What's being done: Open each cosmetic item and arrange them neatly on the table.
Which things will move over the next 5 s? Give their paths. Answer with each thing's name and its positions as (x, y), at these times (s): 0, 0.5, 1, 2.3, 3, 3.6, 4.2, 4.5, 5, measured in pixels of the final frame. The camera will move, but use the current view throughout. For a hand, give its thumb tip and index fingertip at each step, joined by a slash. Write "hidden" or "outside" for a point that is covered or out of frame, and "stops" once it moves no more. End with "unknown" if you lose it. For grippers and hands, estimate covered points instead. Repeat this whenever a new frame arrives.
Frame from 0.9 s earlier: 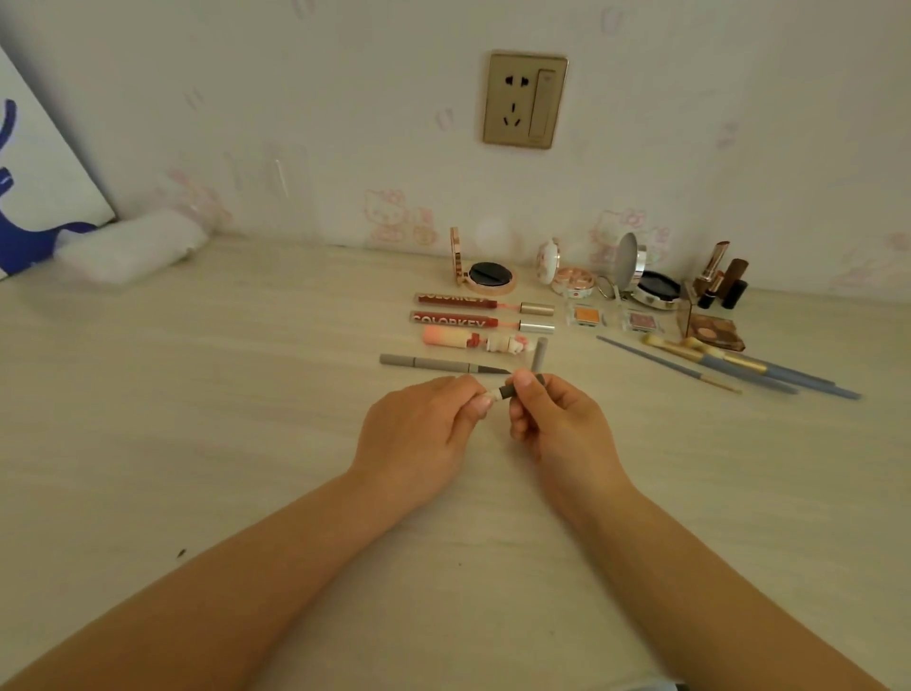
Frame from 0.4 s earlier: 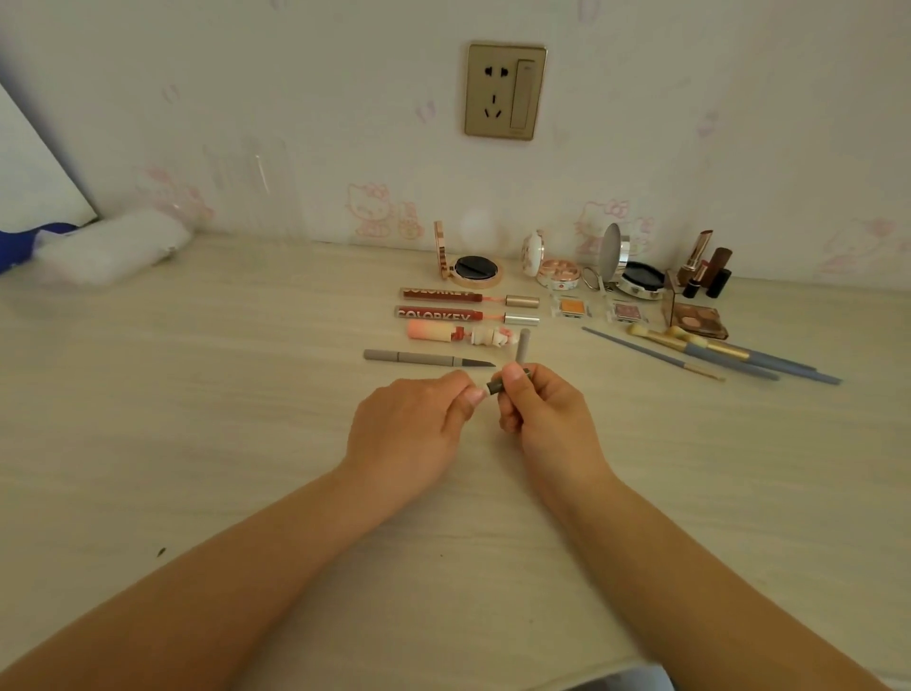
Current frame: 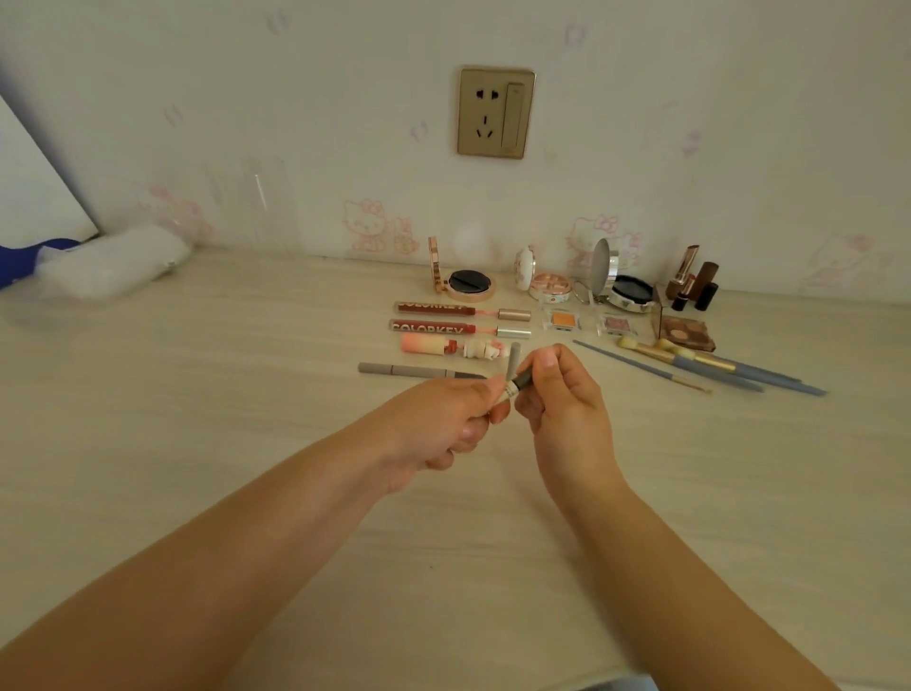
white eyeliner pen: (500, 398) (429, 369) (424, 386) (426, 395) stops
dark eyeliner cap: (525, 378) (644, 334) (533, 365) (518, 380) (519, 380) (510, 384) stops
thin blue makeup brush: (642, 366) (642, 366) (642, 366) (642, 366) (642, 366) (642, 366) (661, 368) (670, 387) (616, 435)
thick blue makeup brush: (690, 366) (690, 366) (690, 366) (690, 366) (690, 366) (690, 366) (706, 368) (706, 374) (680, 394)
left hand: (504, 369)/(499, 419) (433, 362)/(429, 386) (435, 383)/(443, 372) (443, 393)/(444, 379) (447, 395)/(443, 372) (475, 381)/(474, 365) (652, 362)/(653, 348) (658, 376)/(648, 372) (617, 386)/(610, 381)
right hand: (536, 348)/(518, 379) (665, 315)/(643, 335) (537, 349)/(527, 357) (506, 379)/(517, 373) (506, 379)/(517, 370) (559, 377)/(572, 365) (728, 367)/(727, 360) (722, 377)/(726, 378) (674, 386)/(692, 410)

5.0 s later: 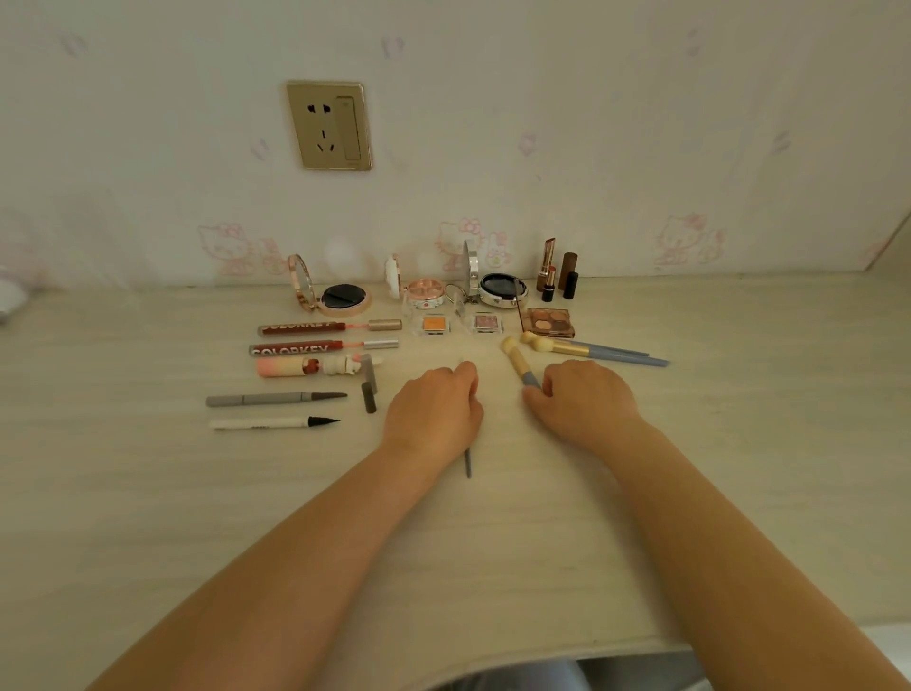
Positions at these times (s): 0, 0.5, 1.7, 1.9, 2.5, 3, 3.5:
thin blue makeup brush: (467, 435) (461, 442) (461, 459) stops
thick blue makeup brush: (534, 385) (517, 405) (515, 452) (510, 458) (506, 450) (512, 441) (497, 421)
thick blue makeup brush: (588, 350) (571, 347) (557, 432) (555, 424) (546, 417) (529, 416) (530, 416)
long blue makeup brush: hidden hidden (566, 426) (564, 421) (555, 415) stops
left hand: (473, 386)/(469, 382) (483, 350)/(478, 344) (563, 411)/(558, 391) (564, 412)/(559, 386) (561, 406)/(548, 371) (551, 403)/(536, 367) (547, 427)/(549, 372)
right hand: (527, 378)/(550, 398) (558, 349)/(570, 374) (556, 396)/(571, 414) (557, 393)/(571, 415) (566, 390)/(583, 396) stops

